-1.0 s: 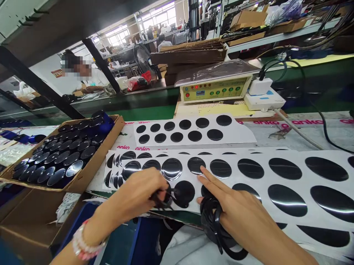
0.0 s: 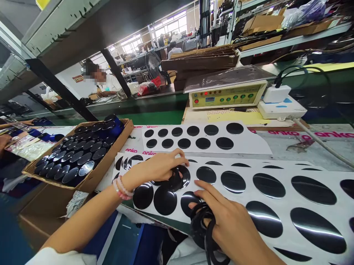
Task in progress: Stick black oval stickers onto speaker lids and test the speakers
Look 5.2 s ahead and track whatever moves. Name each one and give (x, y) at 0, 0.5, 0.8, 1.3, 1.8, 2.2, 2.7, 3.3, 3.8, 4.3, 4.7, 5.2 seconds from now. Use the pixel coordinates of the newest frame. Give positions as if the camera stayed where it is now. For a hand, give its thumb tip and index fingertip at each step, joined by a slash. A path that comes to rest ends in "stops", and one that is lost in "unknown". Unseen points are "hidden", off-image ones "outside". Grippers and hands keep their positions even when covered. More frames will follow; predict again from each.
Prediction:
bunch of black ring-shaped sticker offcuts: (206, 230) (205, 228) (204, 230) (202, 232) (186, 240) (188, 237) (190, 238) (166, 234) (165, 232) (165, 234) (178, 218) (178, 220)
small bunch of black sticker offcut rings: (174, 179) (174, 177) (175, 178) (167, 180) (161, 208) (162, 202) (143, 215) (136, 202) (141, 199) (63, 225) (152, 184) (158, 176)
left hand: (168, 167)/(188, 168) (173, 166)/(182, 172) (172, 166)/(185, 172) (165, 170)/(167, 173) (151, 197)/(174, 188) (156, 189)/(170, 190) (149, 198)/(153, 206) (136, 190)/(148, 181) (140, 186)/(147, 187) (78, 197)/(71, 213) (155, 173)/(171, 169) (160, 165)/(168, 169)
right hand: (215, 213)/(195, 198) (222, 222)/(195, 199) (221, 220)/(195, 199) (218, 221)/(191, 186) (196, 216)/(176, 199) (188, 209)/(176, 198) (196, 215)/(178, 199) (177, 215)/(160, 200) (179, 217)/(158, 191) (179, 218)/(159, 191) (194, 208)/(175, 184) (194, 208)/(174, 181)

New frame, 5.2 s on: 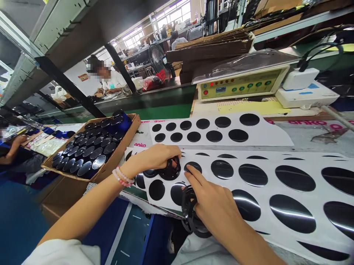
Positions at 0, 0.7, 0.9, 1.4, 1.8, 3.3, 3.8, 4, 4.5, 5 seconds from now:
bunch of black ring-shaped sticker offcuts: (191, 211) (191, 211) (190, 210) (170, 211) (170, 211) outside (182, 262) (158, 259) (110, 254) (111, 260)
small bunch of black sticker offcut rings: (169, 169) (143, 166) (120, 168) (150, 167) (148, 168) (210, 238) hidden hidden hidden hidden
left hand: (170, 158)/(179, 162) (144, 158)/(142, 158) (126, 158)/(121, 159) (146, 160)/(160, 161) (144, 160)/(158, 161) outside/(239, 210) unknown
right hand: (208, 200)/(185, 174) (209, 202)/(185, 176) (204, 198)/(183, 174) (177, 195)/(164, 179) (177, 196)/(164, 180) unknown

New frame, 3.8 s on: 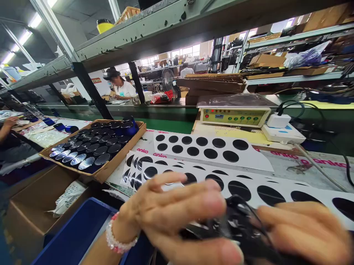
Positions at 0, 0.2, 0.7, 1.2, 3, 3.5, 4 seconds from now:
bunch of black ring-shaped sticker offcuts: (184, 236) (165, 234) (123, 229) (110, 248) hidden hidden hidden
short white sheet of black oval stickers: (207, 149) (207, 149) (207, 149) (207, 149) (207, 149) (207, 149) (216, 149)

